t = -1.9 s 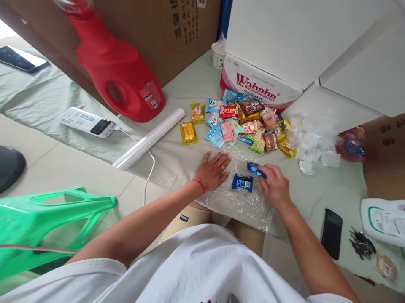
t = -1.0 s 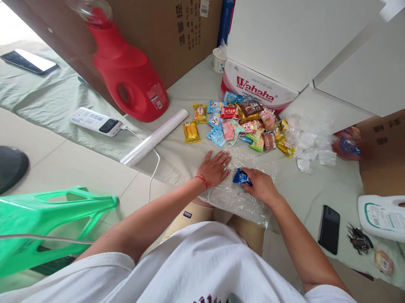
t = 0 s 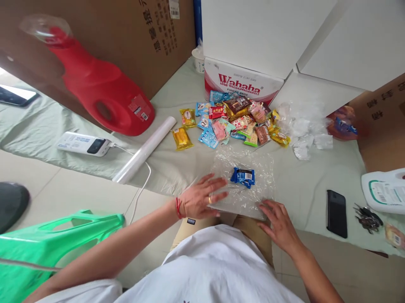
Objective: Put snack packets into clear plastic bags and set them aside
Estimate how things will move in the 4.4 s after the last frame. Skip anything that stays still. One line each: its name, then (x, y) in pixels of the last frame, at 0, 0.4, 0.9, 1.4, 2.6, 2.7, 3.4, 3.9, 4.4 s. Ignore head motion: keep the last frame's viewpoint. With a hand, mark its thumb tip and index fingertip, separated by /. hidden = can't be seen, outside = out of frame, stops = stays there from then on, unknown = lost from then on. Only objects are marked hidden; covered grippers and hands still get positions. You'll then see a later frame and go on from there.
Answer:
blue snack packet: (244, 176) (244, 176) (244, 176) (249, 178) (235, 171) (235, 171) (245, 175) (243, 174) (248, 173)
clear plastic wrapping sheet: (244, 183) (243, 183) (243, 172) (258, 175) (230, 168) (230, 168) (251, 177) stops
left hand: (217, 212)/(226, 194) (213, 192)/(214, 194) (212, 154)/(210, 149) (249, 189)/(254, 178) (217, 148)/(222, 156) (221, 148)/(217, 151) (239, 171)/(245, 164) (246, 174)/(235, 167) (253, 191)/(259, 188)
right hand: (261, 220)/(258, 207) (270, 205)/(266, 207) (268, 172)/(266, 171) (247, 156)/(245, 146) (244, 185)/(230, 178) (243, 185)/(230, 179) (247, 198)/(238, 192) (256, 181)/(258, 179) (260, 184)/(253, 179)

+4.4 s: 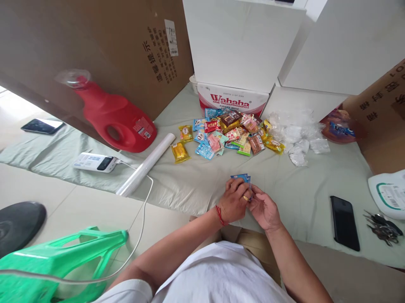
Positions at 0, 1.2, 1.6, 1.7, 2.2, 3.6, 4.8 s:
blue snack packet: (242, 181) (362, 128) (339, 129) stops
clear plastic wrapping sheet: (242, 183) (364, 128) (340, 130) stops
clear plastic wrapping sheet: (320, 146) (320, 146) (320, 146) (320, 146) hidden (243, 175) (250, 190)
left hand: (247, 200)/(253, 196) (208, 175)/(207, 172) (209, 174)/(208, 171) (209, 174)/(208, 171) (209, 175)/(208, 174) (238, 179)/(234, 179) (240, 176)/(240, 178)
right hand: (253, 191)/(246, 187) (369, 130)/(374, 127) (342, 122)/(347, 130) (349, 124)/(357, 126) unknown

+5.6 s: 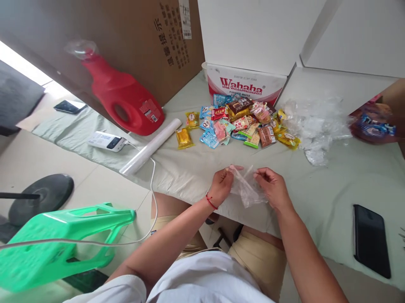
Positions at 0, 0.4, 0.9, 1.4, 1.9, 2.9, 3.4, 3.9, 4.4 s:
clear plastic wrapping sheet: (247, 187) (261, 183) (255, 190) (258, 185) (249, 194) (250, 190) (249, 187) (253, 187) (253, 188)
left hand: (233, 166)/(241, 173) (228, 153)/(235, 168) (232, 162)/(241, 172) (225, 176)/(222, 175) (237, 173)/(239, 164) (233, 175)/(231, 159) stops
right hand: (255, 174)/(257, 175) (294, 172)/(296, 175) (265, 178)/(262, 180) (256, 149)/(255, 153) (252, 152)/(248, 149) (261, 150)/(260, 150) (245, 133)/(244, 122) (252, 140)/(250, 137) (265, 144)/(264, 142)

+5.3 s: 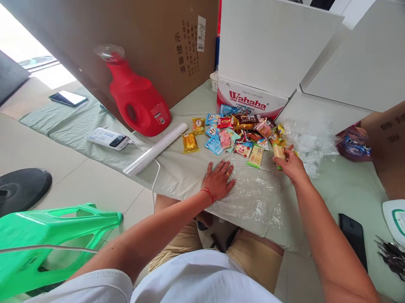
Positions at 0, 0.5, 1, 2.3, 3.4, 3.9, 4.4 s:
clear plastic wrapping sheet: (251, 195) (246, 197) (245, 194) (247, 192) (244, 192) (242, 192) (249, 189)
green-edged cracker packet: (256, 157) (256, 157) (257, 160) (264, 181) (247, 182) stops
green-edged cracker packet: (278, 153) (259, 150) (257, 146) (266, 179) (248, 177) stops
left hand: (235, 180)/(235, 166) (235, 180)/(235, 167) (235, 180)/(235, 166) (235, 178)/(235, 165) (230, 175)/(233, 164) (221, 170)/(223, 158) (217, 209)/(223, 195)
right hand: (273, 158)/(279, 151) (260, 151)/(267, 150) (252, 152)/(257, 149) (273, 189)/(270, 177) (249, 187)/(245, 172) (256, 190)/(254, 176) (273, 214)/(268, 213)

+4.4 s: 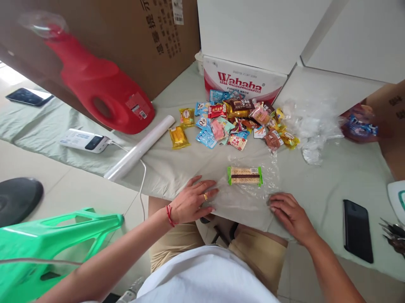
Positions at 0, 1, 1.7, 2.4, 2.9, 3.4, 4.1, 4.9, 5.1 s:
clear plastic wrapping sheet: (248, 185) (245, 182) (244, 180) (245, 175) (244, 174) (244, 172) (244, 169) (248, 172) (250, 171)
left hand: (214, 209)/(220, 193) (211, 176)/(221, 171) (220, 168)/(223, 169) (216, 195)/(226, 179) (218, 173)/(219, 178) (212, 171)/(213, 175) (211, 171)/(212, 174) (240, 185)/(244, 167) (236, 178)/(237, 178)
right hand: (275, 211)/(270, 210) (262, 164)/(262, 167) (263, 166)/(263, 169) (262, 164)/(263, 167) (263, 165)/(259, 160) (268, 165)/(262, 164) (247, 153)/(245, 155) (246, 160)/(249, 165) (247, 152)/(253, 159)

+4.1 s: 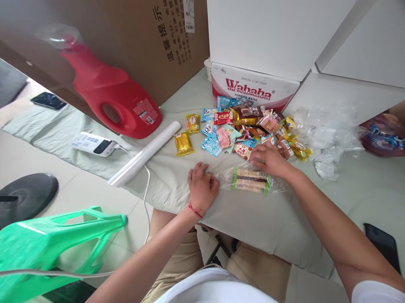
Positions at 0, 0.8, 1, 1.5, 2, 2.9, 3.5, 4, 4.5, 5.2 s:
clear plastic wrapping sheet: (249, 179) (253, 184) (255, 183) (259, 179) (252, 178) (243, 182) (247, 186) (255, 183) (242, 183) (268, 208)
green-edged cracker packet: (251, 183) (249, 187) (251, 187) (252, 186) (247, 183) (242, 186) (239, 189) (253, 187) (241, 186) (267, 211)
green-edged cracker packet: (251, 178) (250, 182) (251, 182) (253, 181) (247, 178) (242, 180) (239, 186) (253, 182) (241, 181) (268, 206)
left hand: (214, 180)/(215, 183) (244, 198)/(249, 178) (240, 190)/(241, 189) (241, 172)/(240, 175) (238, 173)/(230, 149) (225, 178)/(217, 163) (231, 177)/(231, 177) (239, 181)/(247, 181) (245, 183)/(234, 171) (264, 243)/(273, 233)
right hand: (253, 162)/(251, 163) (251, 170)/(255, 175) (253, 161)/(259, 169) (256, 153)/(258, 160) (255, 160)/(250, 161) (251, 190)/(258, 198) (237, 190)/(233, 179) (269, 182)/(274, 179) (253, 182)/(251, 185) (277, 216)/(271, 211)

